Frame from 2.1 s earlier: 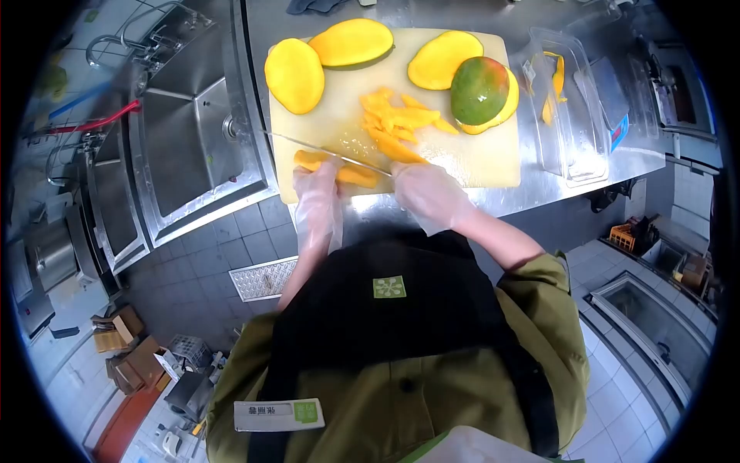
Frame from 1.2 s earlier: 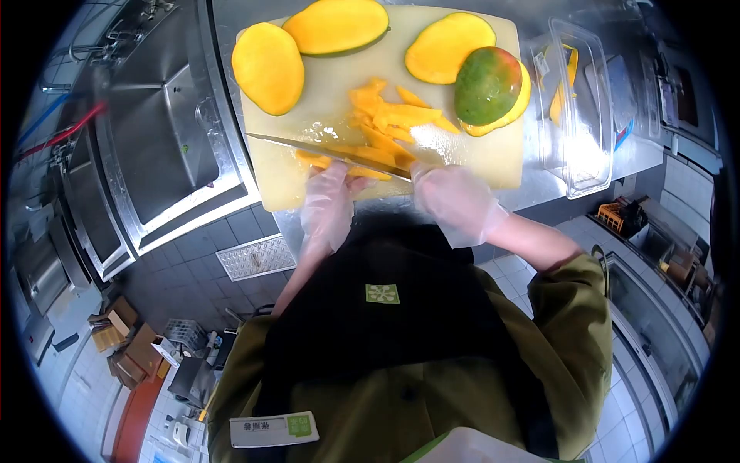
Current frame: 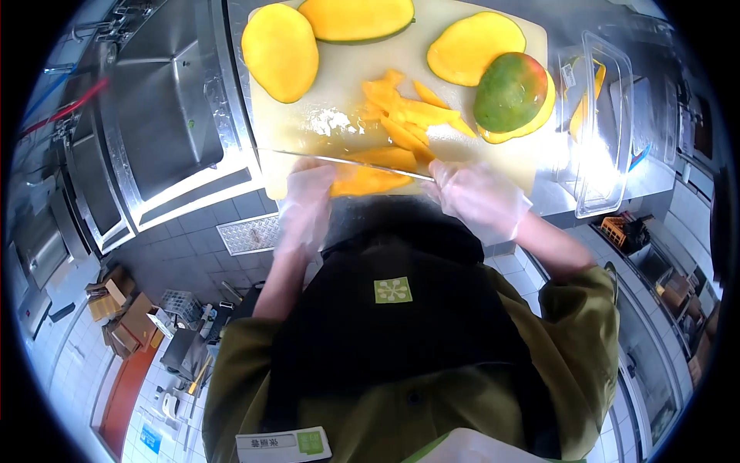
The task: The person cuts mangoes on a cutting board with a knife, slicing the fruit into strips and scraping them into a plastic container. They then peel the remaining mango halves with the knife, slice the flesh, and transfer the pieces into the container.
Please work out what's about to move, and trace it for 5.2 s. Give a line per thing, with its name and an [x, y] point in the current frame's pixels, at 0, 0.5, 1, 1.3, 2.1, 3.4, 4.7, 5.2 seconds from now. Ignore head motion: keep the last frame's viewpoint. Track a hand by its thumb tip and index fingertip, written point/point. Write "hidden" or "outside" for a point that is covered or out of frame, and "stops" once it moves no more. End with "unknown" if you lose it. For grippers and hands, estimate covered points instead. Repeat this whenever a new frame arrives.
large kitchen knife: [358, 164] [321, 170] [338, 169] [321, 153] [323, 154] [347, 123] [324, 162] [317, 143]
peeled mango core: [361, 178] [338, 191] [340, 179] [332, 169] [353, 185] [329, 183] [360, 194] [347, 188]
left hand: [329, 175]/[333, 176] [332, 190]/[339, 173] [351, 188]/[353, 184] [338, 183]/[339, 178] [342, 205]/[352, 189] [333, 182]/[334, 171] [359, 211]/[365, 196] [351, 196]/[355, 187]
right hand: [426, 186]/[445, 183] [407, 189]/[415, 185] [430, 202]/[432, 197] [403, 176]/[403, 172] [409, 188]/[408, 181] [409, 164]/[411, 158] [404, 188]/[405, 184] [388, 173]/[387, 166]

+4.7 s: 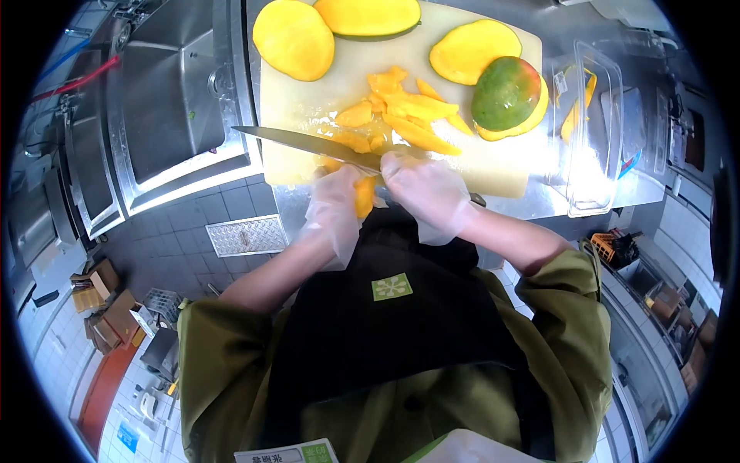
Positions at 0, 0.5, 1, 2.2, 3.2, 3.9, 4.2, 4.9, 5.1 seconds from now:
large kitchen knife: [326, 147] [321, 127] [357, 121] [326, 137] [304, 111] [294, 89] [328, 80] [347, 144] [328, 153]
peeled mango core: [358, 179] [347, 171] [319, 158] [348, 169] [323, 131] [336, 172] [350, 168] [341, 178] [345, 168]
left hand: [357, 197]/[364, 182] [351, 178]/[355, 171] [302, 157]/[325, 156] [350, 169]/[361, 164] [299, 123]/[310, 126] [294, 120]/[298, 116] [358, 167]/[320, 148] [358, 178]/[355, 160] [350, 162]/[353, 154]
right hand: [402, 177]/[404, 173] [387, 161]/[387, 155] [405, 158]/[412, 161] [402, 185]/[403, 180] [384, 163]/[385, 151] [345, 134]/[347, 130] [389, 124]/[398, 127] [400, 190]/[402, 180] [399, 195]/[403, 190]

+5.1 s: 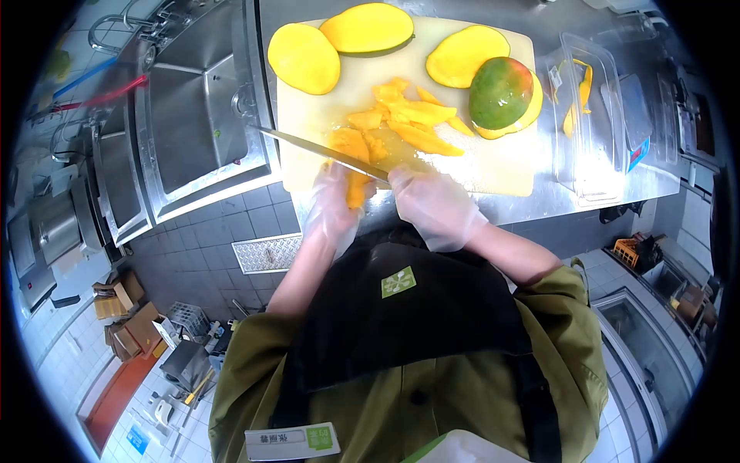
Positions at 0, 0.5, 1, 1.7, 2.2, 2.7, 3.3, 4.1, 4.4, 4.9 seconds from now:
large kitchen knife: [338, 156] [334, 127] [327, 139] [326, 149] [312, 129] [322, 140] [324, 138] [345, 143] [387, 141] [423, 146]
peeled mango core: [353, 169] [350, 160] [337, 173] [352, 187] [359, 187] [350, 188] [337, 164] [321, 156] [281, 163] [307, 85]
left hand: [356, 162]/[360, 157] [348, 159]/[339, 156] [327, 151]/[321, 152] [329, 150]/[320, 149] [347, 152]/[338, 149] [330, 154]/[325, 158] [314, 147]/[313, 148] [295, 157]/[292, 152] [256, 174]/[252, 169] [288, 96]/[292, 75]
right hand: [403, 192]/[407, 188] [393, 183]/[396, 174] [397, 180]/[396, 173] [419, 194]/[403, 174] [374, 158]/[378, 151] [387, 168]/[391, 165] [381, 174]/[384, 170] [407, 181]/[411, 181] [431, 193]/[432, 194] [460, 190]/[461, 194]

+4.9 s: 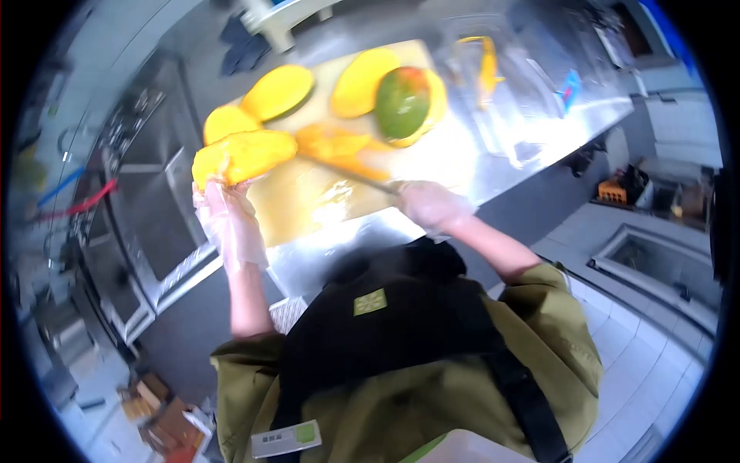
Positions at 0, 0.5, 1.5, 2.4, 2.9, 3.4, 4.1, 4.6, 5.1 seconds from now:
large kitchen knife: [353, 176] [353, 168] [371, 174] [367, 173] [322, 133] [345, 177] [564, 114] [543, 102] [568, 140]
peeled mango core: [244, 157] [482, 59] stops
thick mango middle section: [279, 93] [279, 93] [279, 93] [291, 92] [274, 167] [392, 180] [584, 111] [584, 105] [589, 89]
left hand: [218, 173]/[219, 155] [491, 63]/[476, 70] [259, 80]/[252, 78] [292, 81]/[286, 72] [254, 174]/[244, 140] [360, 172]/[329, 110] [592, 90]/[578, 65] [588, 96]/[586, 67] [599, 85]/[601, 72]
right hand: [398, 201]/[404, 204] [423, 193]/[423, 196] [417, 190]/[428, 190] [413, 189]/[421, 189] [419, 176]/[413, 160] [480, 155]/[467, 112] [606, 103]/[607, 75] [594, 96]/[592, 77] [604, 104]/[607, 77]

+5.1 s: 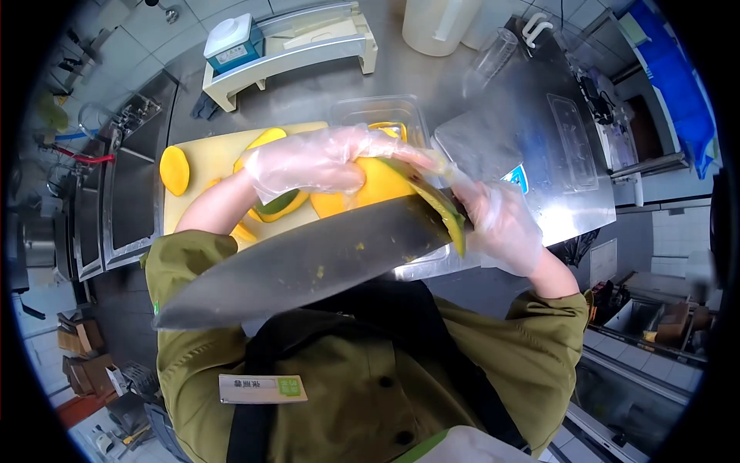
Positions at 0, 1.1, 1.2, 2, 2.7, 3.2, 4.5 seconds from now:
large kitchen knife: [335, 255] [311, 211] [323, 215] [352, 104] [373, 87] [413, 157] [450, 139]
thick mango middle section: [372, 194] [398, 157] [396, 151] [389, 175] [386, 208] [348, 180] [412, 168]
left hand: [366, 188]/[427, 167] [382, 164]/[398, 136] [384, 177]/[403, 141] [364, 184]/[385, 173] [363, 237]/[367, 209] [320, 201]/[321, 188] [394, 164]/[411, 156]
right hand: [462, 214]/[449, 174] [441, 184]/[408, 141] [447, 183]/[417, 136] [428, 183]/[421, 154] [414, 167]/[410, 153] [456, 213]/[465, 215] [472, 220]/[475, 215]

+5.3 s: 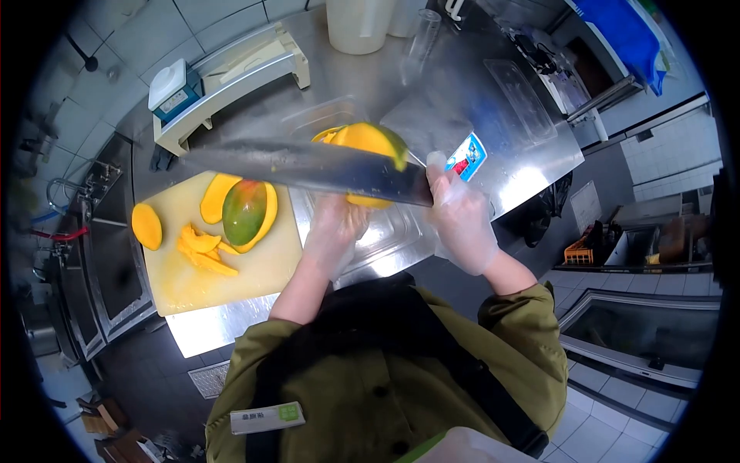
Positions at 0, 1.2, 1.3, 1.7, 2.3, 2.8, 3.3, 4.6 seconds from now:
large kitchen knife: [335, 170] [312, 159] [303, 174] [311, 119] [342, 104] [412, 158] [371, 113] [148, 242]
thick mango middle section: [369, 162] [383, 196] [373, 197] [370, 205] [347, 218] [331, 199] [317, 206] [176, 253]
left hand: [354, 173]/[364, 158] [363, 193]/[373, 169] [353, 192]/[364, 169] [342, 205]/[348, 167] [327, 207]/[349, 175] [331, 224]/[322, 187] [294, 206]/[317, 181] [184, 284]/[164, 250]
right hand: [438, 191]/[433, 179] [419, 180]/[418, 165] [413, 183]/[412, 167] [394, 176]/[388, 152] [377, 165]/[379, 157] [465, 173]/[487, 177] [391, 185]/[400, 189] [169, 292]/[185, 291]

